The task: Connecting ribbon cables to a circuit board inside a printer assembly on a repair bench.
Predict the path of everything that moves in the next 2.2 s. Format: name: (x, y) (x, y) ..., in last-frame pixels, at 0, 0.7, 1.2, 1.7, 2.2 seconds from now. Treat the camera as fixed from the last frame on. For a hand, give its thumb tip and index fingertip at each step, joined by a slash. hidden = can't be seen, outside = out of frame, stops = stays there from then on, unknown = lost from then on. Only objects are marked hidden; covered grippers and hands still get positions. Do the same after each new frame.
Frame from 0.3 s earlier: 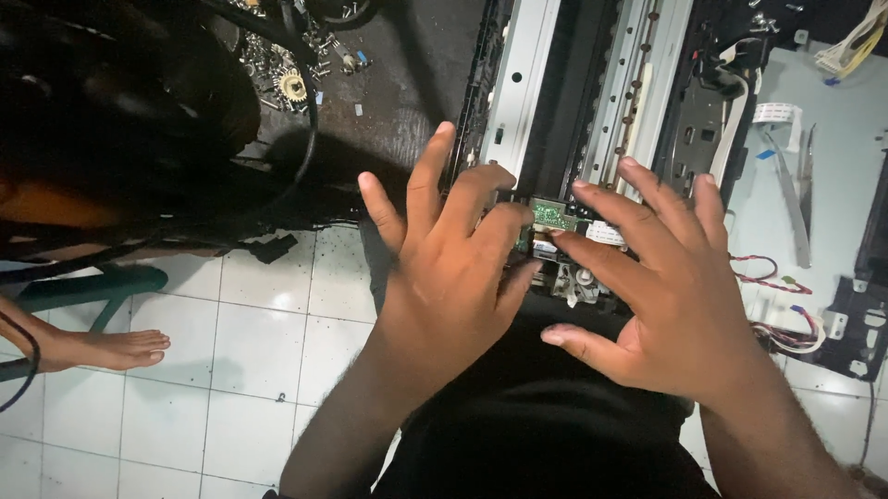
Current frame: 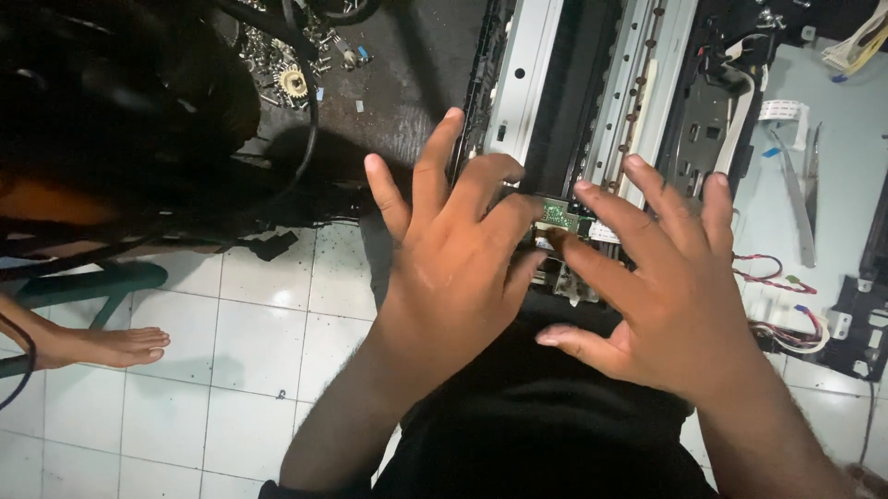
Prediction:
left hand: (527, 259)/(531, 230) (530, 248)/(534, 246) (526, 230)/(530, 250) (527, 240)/(534, 231) (521, 228)/(535, 225)
right hand: (533, 342)/(570, 251) (526, 336)/(571, 248) (530, 328)/(578, 250) (533, 320)/(580, 256) (530, 329)/(573, 255)

